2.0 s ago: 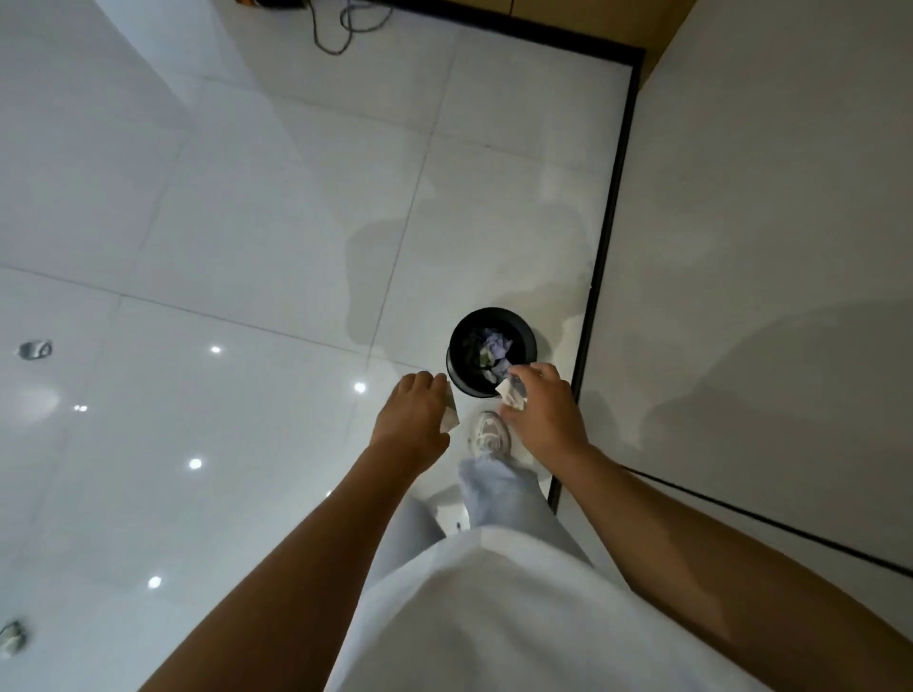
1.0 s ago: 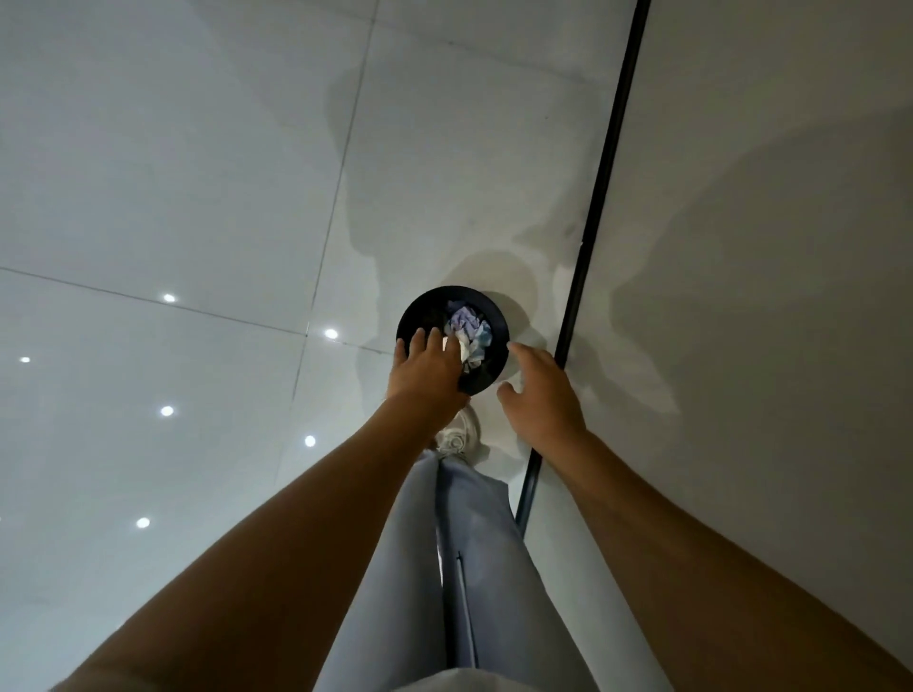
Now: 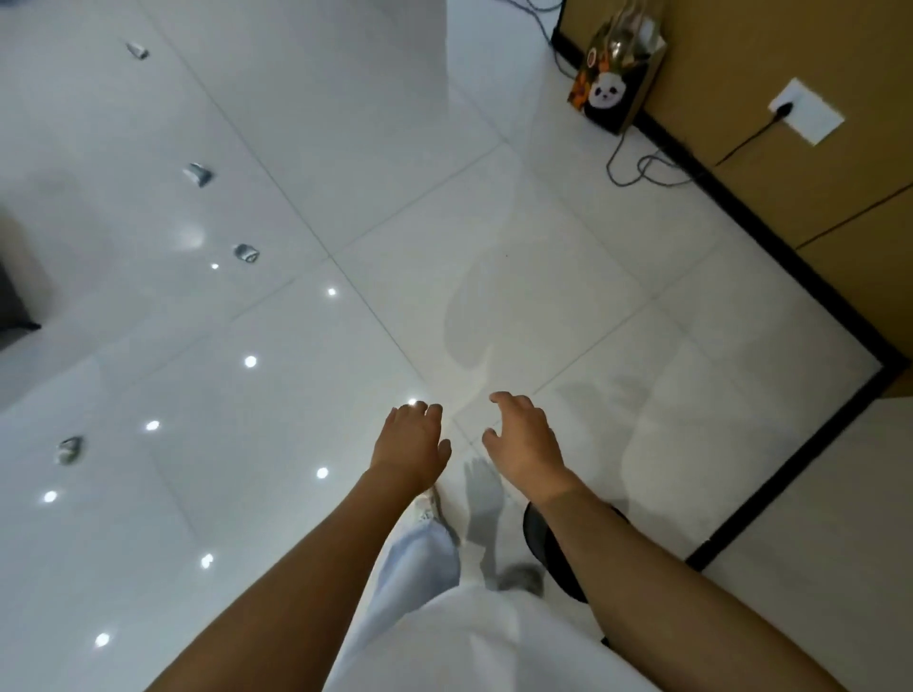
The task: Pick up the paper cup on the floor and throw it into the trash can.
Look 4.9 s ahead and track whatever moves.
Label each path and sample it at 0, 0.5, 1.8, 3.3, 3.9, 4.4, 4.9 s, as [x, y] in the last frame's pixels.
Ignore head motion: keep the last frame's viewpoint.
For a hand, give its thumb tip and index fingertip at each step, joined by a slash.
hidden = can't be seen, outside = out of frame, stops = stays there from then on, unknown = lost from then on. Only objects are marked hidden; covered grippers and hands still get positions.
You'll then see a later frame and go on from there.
crushed blue and white paper cup: [247, 253] [247, 253] [247, 253] [212, 229] [107, 137] [74, 122] [100, 146]
left hand: [446, 434]/[436, 409] [286, 327]/[277, 315] [55, 165]/[51, 169] [200, 234]/[192, 230] [118, 139]/[92, 128] [83, 124]/[69, 120] [107, 152]/[92, 142]
right hand: [488, 425]/[492, 391] [345, 315]/[338, 291] [113, 145]/[110, 138] [214, 236]/[206, 222] [107, 146]/[104, 136] [90, 116]/[94, 112] [153, 139]/[149, 134]

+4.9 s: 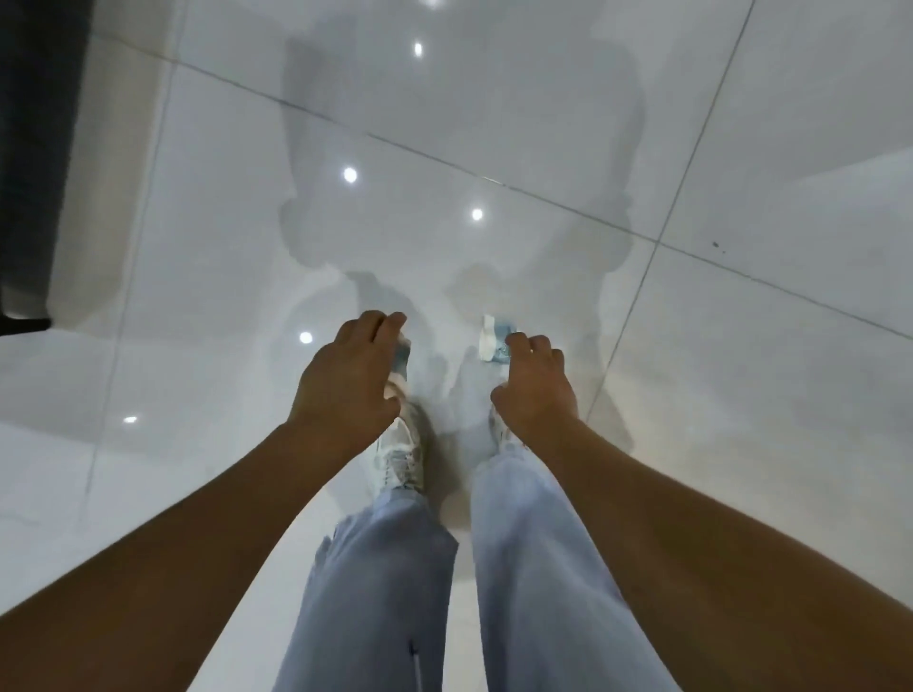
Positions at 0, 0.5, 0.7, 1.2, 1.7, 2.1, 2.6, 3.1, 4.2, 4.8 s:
crushed blue and white paper cup: [398, 364] [426, 346] [424, 345] [294, 499] hidden hidden outside outside outside outside
crushed blue and white paper cup: [496, 340] [498, 325] [500, 325] [457, 381] hidden hidden outside outside outside hidden
left hand: [397, 396]/[398, 313] [434, 362]/[421, 315] [432, 365]/[417, 316] [296, 556]/[232, 421] unknown
right hand: [505, 385]/[511, 335] [491, 358]/[484, 315] [485, 355]/[485, 308] [443, 468]/[399, 315] unknown

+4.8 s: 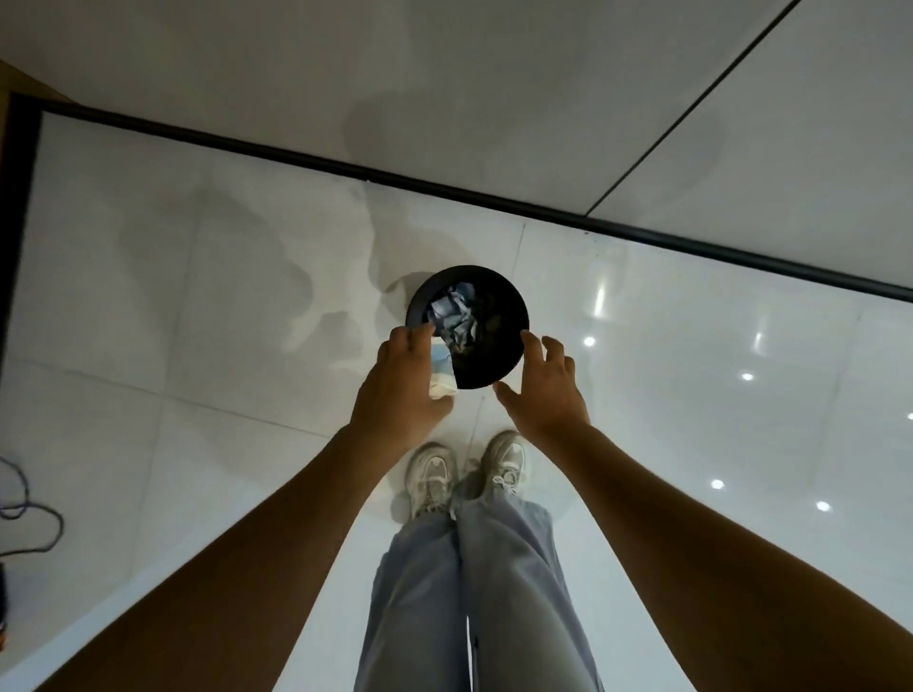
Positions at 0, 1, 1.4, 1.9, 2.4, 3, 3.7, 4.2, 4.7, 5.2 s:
left hand: [453, 393]/[433, 321] [632, 489]/[639, 420] [828, 651]/[833, 571] outside outside outside outside outside outside outside
right hand: [498, 379]/[527, 327] [646, 521]/[695, 475] outside/[891, 671] outside outside outside outside outside outside outside

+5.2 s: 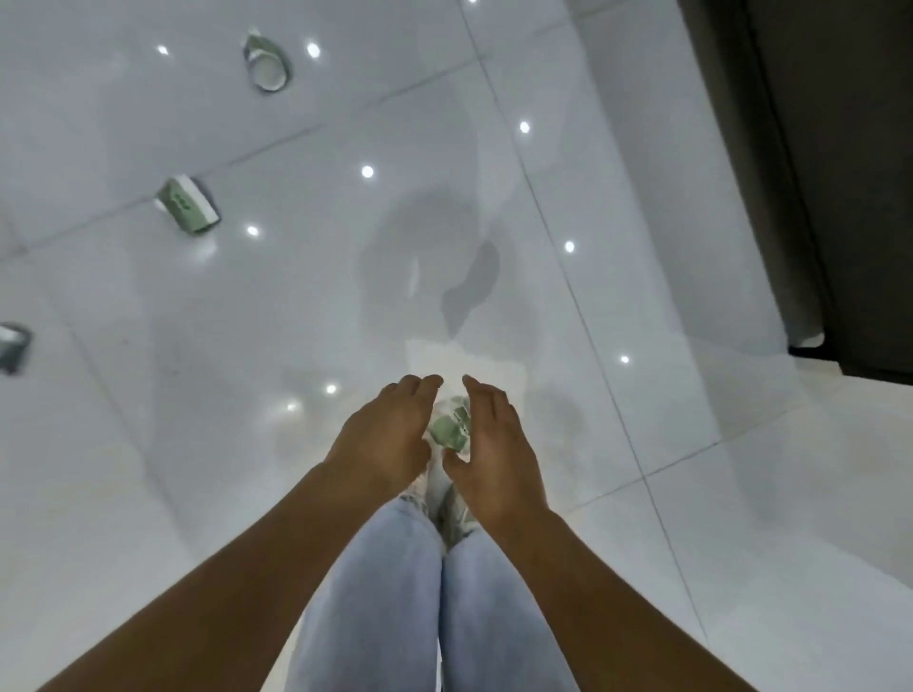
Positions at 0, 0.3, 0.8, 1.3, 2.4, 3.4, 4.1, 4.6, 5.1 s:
crumpled green and white paper cup: [451, 425] [336, 432] [3, 425] outside [46, 279] hidden hidden hidden hidden
left hand: [429, 428]/[444, 364] [313, 451]/[327, 336] [20, 453]/[6, 332] outside [59, 270]/[35, 262] unknown
right hand: [441, 438]/[464, 366] [320, 457]/[328, 338] [4, 447]/outside outside [169, 233]/[162, 200] unknown

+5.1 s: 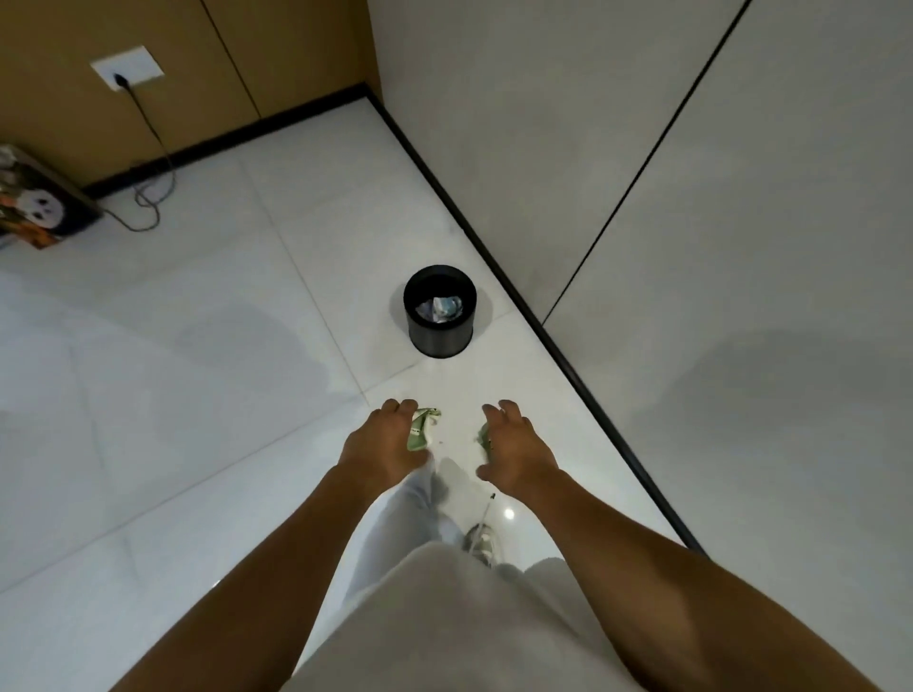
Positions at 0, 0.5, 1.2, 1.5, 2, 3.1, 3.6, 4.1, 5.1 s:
crumpled green and white paper cup: [421, 428] [390, 268] [399, 237] [405, 254] [446, 245] hidden hidden hidden hidden
flattened green and white paper cup: [486, 439] [433, 272] [428, 231] [433, 256] hidden hidden hidden hidden hidden
left hand: [430, 449]/[416, 405] [395, 281]/[386, 256] [403, 243]/[393, 229] [407, 260]/[400, 247] [450, 260]/[444, 244] [537, 359]/[557, 362] outside outside outside
right hand: [479, 467]/[485, 403] [427, 299]/[436, 254] [433, 249]/[428, 223] [438, 273]/[439, 247] [469, 269]/[474, 256] [527, 427]/[571, 443] outside outside outside

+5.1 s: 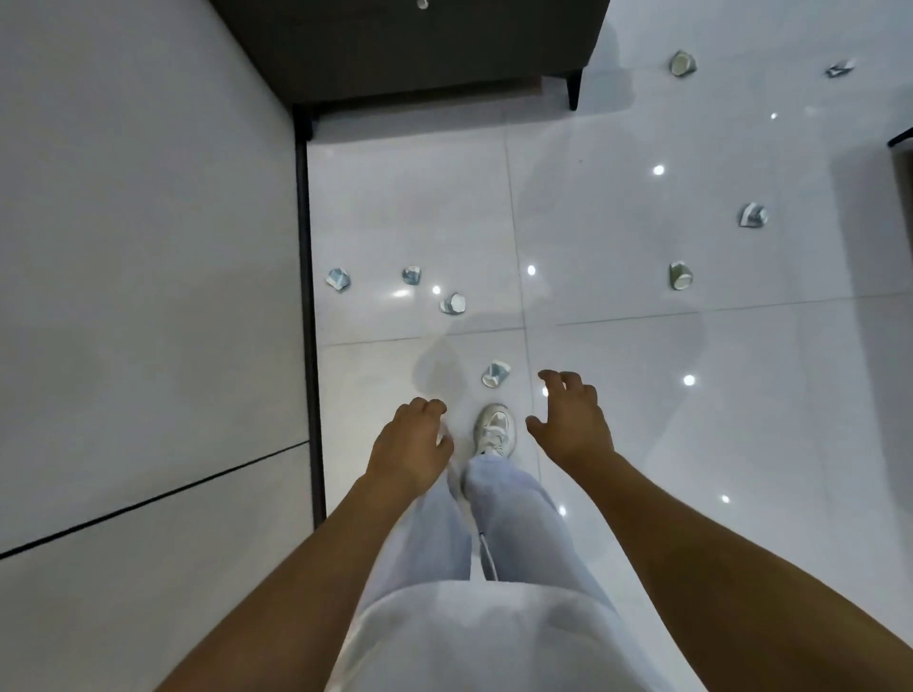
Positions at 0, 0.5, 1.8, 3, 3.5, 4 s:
blue patterned paper cup: [495, 374] [495, 374] [440, 337] [420, 329] [412, 307] [426, 241]
crushed blue paper cup with white base: [454, 304] [454, 304] [454, 304] [447, 304] [441, 289] [472, 228]
left hand: [448, 427]/[442, 400] [453, 375]/[451, 362] [431, 337]/[440, 302] [420, 335]/[411, 313] [415, 308]/[403, 277] [424, 242]/[419, 190]
right hand: [531, 415]/[544, 372] [503, 383]/[515, 358] [425, 335]/[440, 307] [450, 315]/[442, 301] [443, 294]/[437, 280] [468, 237]/[474, 213]

